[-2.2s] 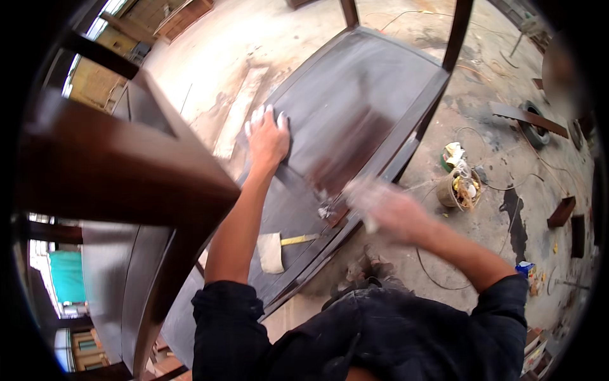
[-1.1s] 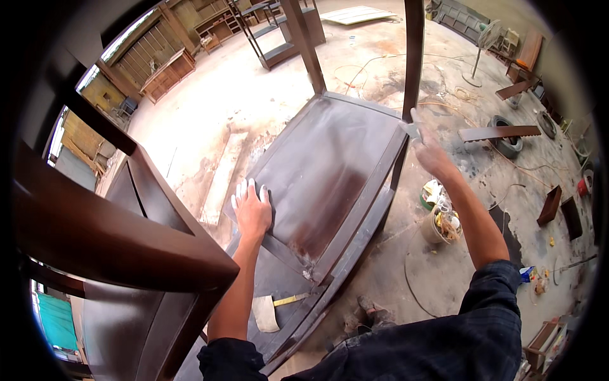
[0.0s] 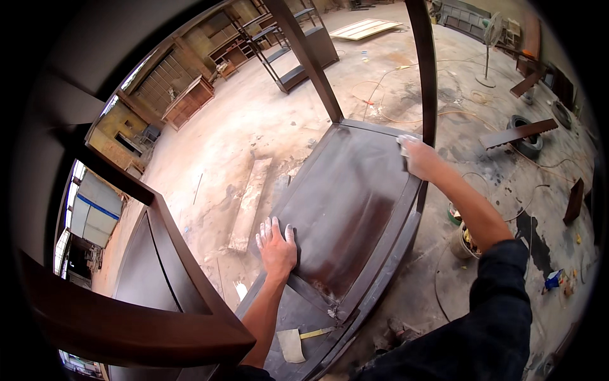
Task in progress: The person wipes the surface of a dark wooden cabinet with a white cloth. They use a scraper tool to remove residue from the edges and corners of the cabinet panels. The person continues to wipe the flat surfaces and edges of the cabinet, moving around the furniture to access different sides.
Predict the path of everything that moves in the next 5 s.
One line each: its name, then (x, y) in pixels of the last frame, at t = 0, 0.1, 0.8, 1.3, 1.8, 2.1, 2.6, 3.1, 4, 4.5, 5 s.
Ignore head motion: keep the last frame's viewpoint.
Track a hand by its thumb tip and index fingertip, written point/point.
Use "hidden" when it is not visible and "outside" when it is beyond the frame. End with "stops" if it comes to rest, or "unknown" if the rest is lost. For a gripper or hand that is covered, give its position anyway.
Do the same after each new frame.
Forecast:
white sanding cloth: (405, 150) (392, 145) (379, 138) (366, 151) (363, 164) (374, 162) (394, 140) (371, 182) (380, 213) (402, 158) (382, 206)
right hand: (409, 154)/(403, 143) (399, 144)/(392, 136) (383, 145)/(377, 134) (371, 157)/(362, 144) (371, 176)/(361, 164) (377, 165)/(368, 153) (391, 150)/(386, 137) (380, 188)/(369, 176) (379, 215)/(383, 194) (400, 172)/(401, 174) (385, 213)/(387, 210)

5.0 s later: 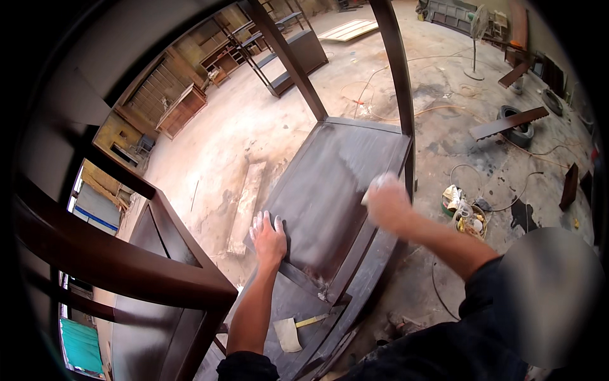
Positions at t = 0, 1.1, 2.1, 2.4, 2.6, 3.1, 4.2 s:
white sanding cloth: (371, 193) (382, 156) (361, 140) (324, 196) (315, 216) (316, 215) (343, 211)
left hand: (278, 222)/(265, 215) (283, 215)/(269, 209) (289, 214)/(274, 207) (281, 219)/(272, 211) stops
right hand: (374, 200)/(376, 197) (381, 176)/(378, 168) (356, 157)/(353, 156) (336, 204)/(330, 198) (321, 237)/(319, 231) (329, 231)/(326, 223) (355, 225)/(348, 219)

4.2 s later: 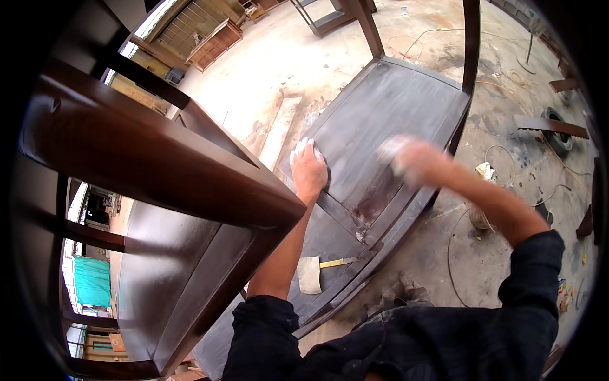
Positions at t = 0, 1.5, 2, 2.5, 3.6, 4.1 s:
white sanding cloth: (391, 152) (412, 177) (423, 156) (437, 107) (361, 220) hidden
right hand: (401, 170)/(395, 162) (412, 193)/(406, 172) (423, 169)/(417, 155) (435, 120)/(436, 121) (367, 215)/(353, 198) (364, 184)/(360, 181)

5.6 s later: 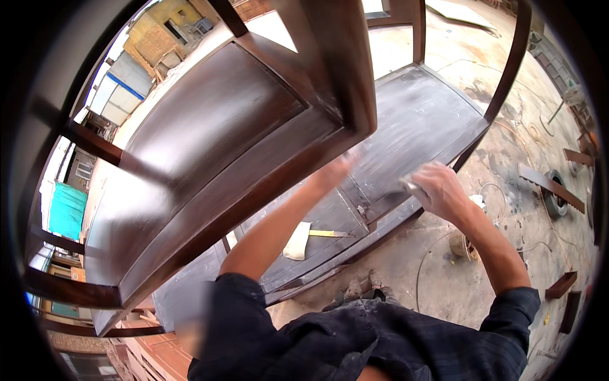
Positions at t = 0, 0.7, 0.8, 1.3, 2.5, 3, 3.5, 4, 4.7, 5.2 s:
white sanding cloth: (415, 188) (349, 210) (340, 195) (352, 205) (337, 190) (351, 211) (348, 215) (356, 207) (346, 213) (358, 229)
left hand: (360, 155)/(365, 139) (334, 210)/(350, 194) (328, 201)/(341, 184) (340, 201)/(351, 184) (345, 209)/(355, 197) (340, 218)/(356, 201) (334, 227)/(350, 210) (349, 223)/(369, 203) (334, 215)/(354, 201) (324, 190)/(336, 179)
right hand: (411, 191)/(407, 184) (422, 120)/(431, 108) (422, 120)/(431, 108) (427, 123)/(436, 110) (427, 120)/(436, 108) (425, 120)/(432, 108) (426, 119)/(435, 106) (433, 124)/(437, 118) (428, 118)/(436, 107) unknown

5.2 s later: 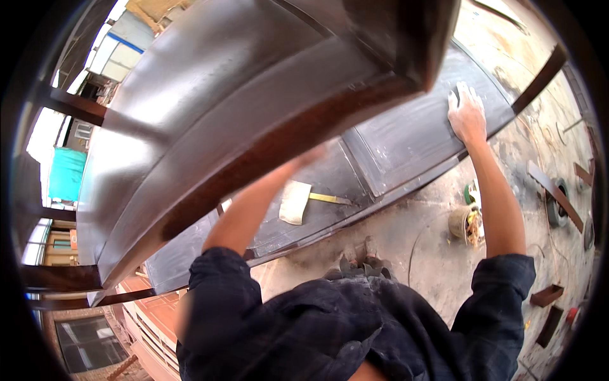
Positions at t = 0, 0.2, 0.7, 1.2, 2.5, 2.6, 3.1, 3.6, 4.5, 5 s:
white sanding cloth: (365, 198) (370, 206) (364, 195) (362, 196) (223, 196) (219, 196) (365, 187) (290, 187) (287, 169) (289, 170)
yellow-handled scraper blade: (329, 198) (329, 198) (329, 198) (329, 198) (329, 198) (340, 204) (378, 227) (401, 241) (410, 191) (409, 190)
left hand: (333, 150)/(347, 140) (358, 186)/(379, 176) (358, 193)/(376, 181) (348, 211)/(376, 188) (229, 199)/(227, 182) (224, 201)/(222, 187) (360, 223)/(363, 217) (299, 196)/(302, 187) (278, 166)/(274, 165) (278, 167)/(273, 162)

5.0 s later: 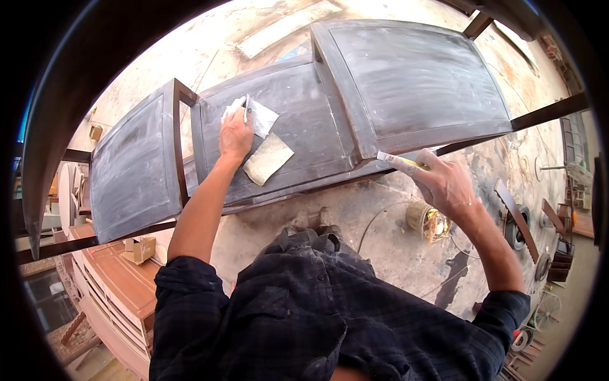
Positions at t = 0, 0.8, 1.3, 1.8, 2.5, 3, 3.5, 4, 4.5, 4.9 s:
yellow-handled scraper blade: (402, 161) (395, 161) (394, 159) (391, 162) (386, 162) (386, 161) (385, 162) stops
right hand: (418, 175)/(393, 158) (412, 178)/(392, 165) (413, 179)/(387, 159) (410, 183)/(386, 160) (403, 188)/(385, 163) (401, 188)/(386, 166) (398, 188)/(382, 162) (399, 189)/(383, 163) (399, 189)/(388, 174) (399, 192)/(384, 170)

